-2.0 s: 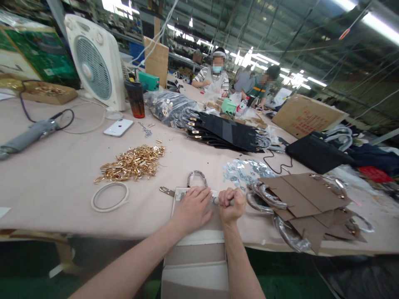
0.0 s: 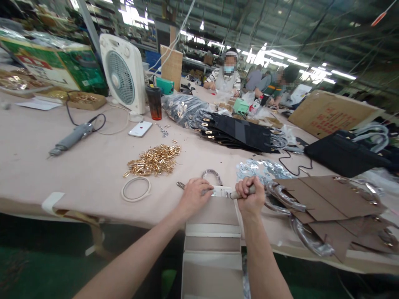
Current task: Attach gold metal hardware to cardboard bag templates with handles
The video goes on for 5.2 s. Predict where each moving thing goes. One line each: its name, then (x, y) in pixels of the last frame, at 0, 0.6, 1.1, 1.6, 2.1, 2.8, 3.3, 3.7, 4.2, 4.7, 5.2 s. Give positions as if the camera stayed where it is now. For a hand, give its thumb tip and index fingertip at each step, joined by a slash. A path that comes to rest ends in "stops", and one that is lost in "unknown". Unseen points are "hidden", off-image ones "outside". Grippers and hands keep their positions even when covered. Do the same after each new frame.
small hand tool with a pale wrapped handle: (243, 193) (224, 194) (225, 197) (224, 197) (222, 193) (224, 186) (216, 179) (219, 185) (224, 182) (216, 186) (214, 192)
left hand: (212, 191)/(215, 189) (211, 197)/(215, 191) (214, 197)/(217, 197) (214, 195)/(216, 196) (213, 193)/(217, 189) (213, 194)/(216, 188) (212, 192)/(215, 188) (215, 197)/(215, 188) stops
right hand: (255, 177)/(249, 186) (234, 180)/(229, 191) (236, 186)/(231, 196) (234, 187)/(228, 196) (231, 184)/(226, 193) (233, 170)/(228, 180) (221, 161)/(219, 170) (226, 169)/(223, 180) (225, 171)/(224, 181) (223, 171)/(223, 183) (220, 181)/(220, 192)

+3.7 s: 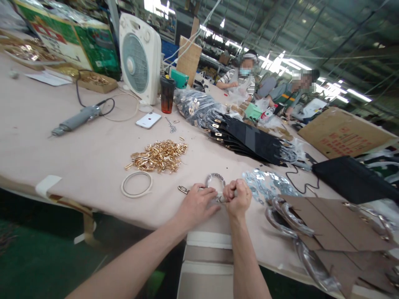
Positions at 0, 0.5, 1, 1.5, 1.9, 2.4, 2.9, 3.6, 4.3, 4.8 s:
small hand tool with a pale wrapped handle: (228, 195) (236, 194) (226, 196) (222, 204) (223, 192) (219, 191) (223, 195) (223, 197) (218, 206) (215, 207)
beige and white bag panel with handle: (211, 242) (212, 242) (213, 240) (213, 242) (214, 241) (213, 242) (214, 241) (214, 240) (215, 250) (215, 246)
left hand: (220, 206)/(221, 196) (220, 209)/(220, 198) (220, 209)/(220, 198) (219, 209)/(219, 201) (217, 208)/(220, 201) (218, 212)/(218, 196) (219, 210)/(218, 199) (219, 211)/(218, 201) (206, 215)/(209, 193) (201, 200)/(207, 191)
right hand: (238, 180)/(233, 190) (240, 182)/(236, 193) (236, 182)/(234, 194) (232, 192)/(229, 204) (217, 182)/(217, 194) (224, 168)/(222, 179) (228, 180)/(226, 193) (225, 186)/(223, 199) (234, 191)/(224, 203) (234, 195)/(225, 205)

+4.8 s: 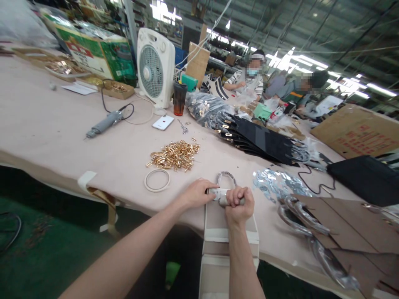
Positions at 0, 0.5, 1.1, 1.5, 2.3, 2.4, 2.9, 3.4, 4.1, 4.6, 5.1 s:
left hand: (215, 196)/(220, 187) (215, 198)/(221, 196) (216, 198)/(218, 199) (216, 201)/(218, 200) (218, 203)/(218, 201) (218, 204)/(218, 201) (217, 203)/(218, 201) (218, 204)/(218, 201) (217, 200)/(219, 200) stops
right hand: (248, 189)/(240, 199) (249, 189)/(241, 199) (248, 188)/(241, 197) (249, 188)/(240, 197) (247, 188)/(239, 197) (247, 188)/(239, 197) (248, 188)/(241, 198) (217, 203)/(218, 202) stops

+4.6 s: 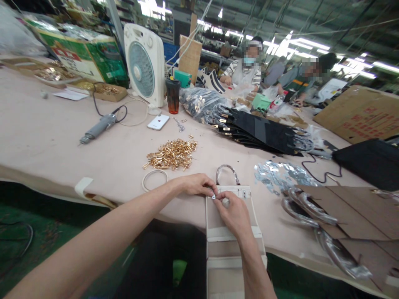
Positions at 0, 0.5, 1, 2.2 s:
small hand tool with a pale wrapped handle: (226, 202) (226, 200) (229, 199) (216, 193)
left hand: (216, 198)/(217, 198) (216, 198)/(216, 196) (212, 197)/(218, 195) (211, 194)/(216, 189)
right hand: (218, 200)/(217, 200) (217, 198)/(217, 199) (218, 197)/(219, 199) (213, 185)/(207, 192)

